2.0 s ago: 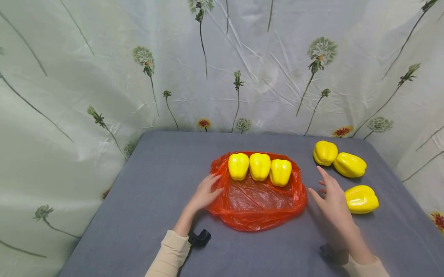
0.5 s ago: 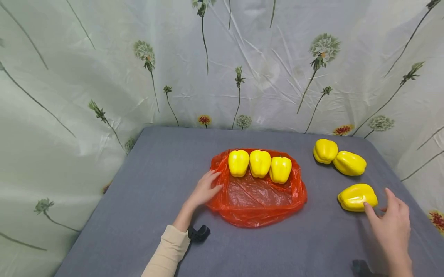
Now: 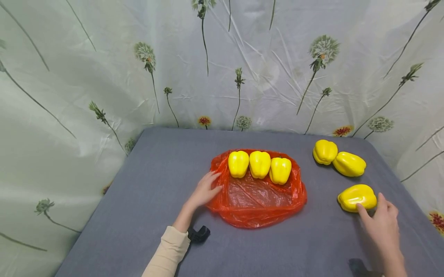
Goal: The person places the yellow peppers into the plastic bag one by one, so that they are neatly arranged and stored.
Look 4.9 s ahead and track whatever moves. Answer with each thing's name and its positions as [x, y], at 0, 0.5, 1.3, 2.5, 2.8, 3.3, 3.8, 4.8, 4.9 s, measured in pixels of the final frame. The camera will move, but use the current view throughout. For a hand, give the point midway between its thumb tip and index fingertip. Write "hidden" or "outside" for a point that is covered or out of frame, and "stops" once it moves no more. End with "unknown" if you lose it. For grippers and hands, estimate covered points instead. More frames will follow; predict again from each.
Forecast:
yellow bell pepper: [357, 199] [357, 198] [352, 194] [326, 183] [319, 180] [307, 180] [296, 181] [288, 184] [286, 184]
right hand: [373, 199] [370, 195] [361, 191] [332, 181] [324, 179] [311, 177] [299, 179] [290, 181] [288, 182]

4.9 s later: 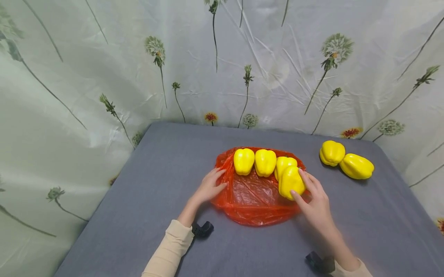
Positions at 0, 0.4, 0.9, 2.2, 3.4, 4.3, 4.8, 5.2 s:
yellow bell pepper: [292, 183] [281, 185] [265, 188] [246, 190] [243, 189] stops
right hand: [294, 181] [280, 187] [264, 189] [245, 192] [242, 191] [264, 189] [283, 182] [305, 176]

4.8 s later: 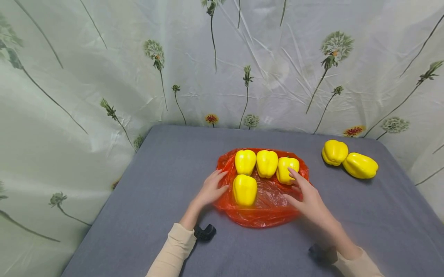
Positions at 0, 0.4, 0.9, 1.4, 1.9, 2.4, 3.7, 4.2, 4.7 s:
right hand: [285, 183] [307, 177] [329, 176] [350, 176] [363, 179] [364, 177] [371, 164] [365, 162] [366, 163]

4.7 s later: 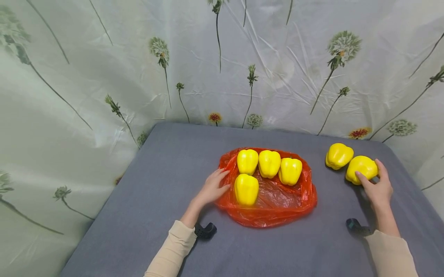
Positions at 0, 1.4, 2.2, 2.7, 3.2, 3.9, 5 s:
yellow bell pepper: [361, 169] [346, 170] [328, 169] [318, 172] [313, 173] [294, 182] [271, 194]
right hand: [371, 166] [353, 167] [336, 167] [324, 170] [319, 173] [298, 182] [272, 192]

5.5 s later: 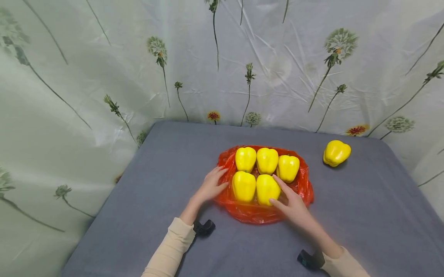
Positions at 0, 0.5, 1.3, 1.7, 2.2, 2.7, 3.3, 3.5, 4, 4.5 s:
right hand: [269, 188] [271, 188] [283, 184] [296, 177] [316, 166] [328, 160] [340, 157] [345, 156] [351, 153] [350, 151]

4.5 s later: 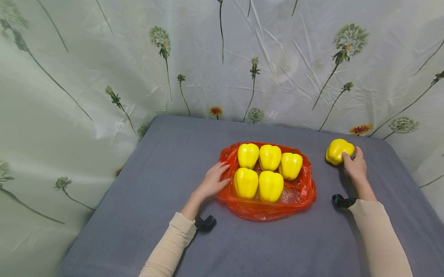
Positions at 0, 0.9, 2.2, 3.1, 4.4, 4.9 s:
yellow bell pepper: [340, 152] [332, 149] [336, 155] [328, 163] [303, 183] [298, 191]
right hand: [354, 150] [337, 143] [342, 152] [334, 161] [306, 183] [300, 189]

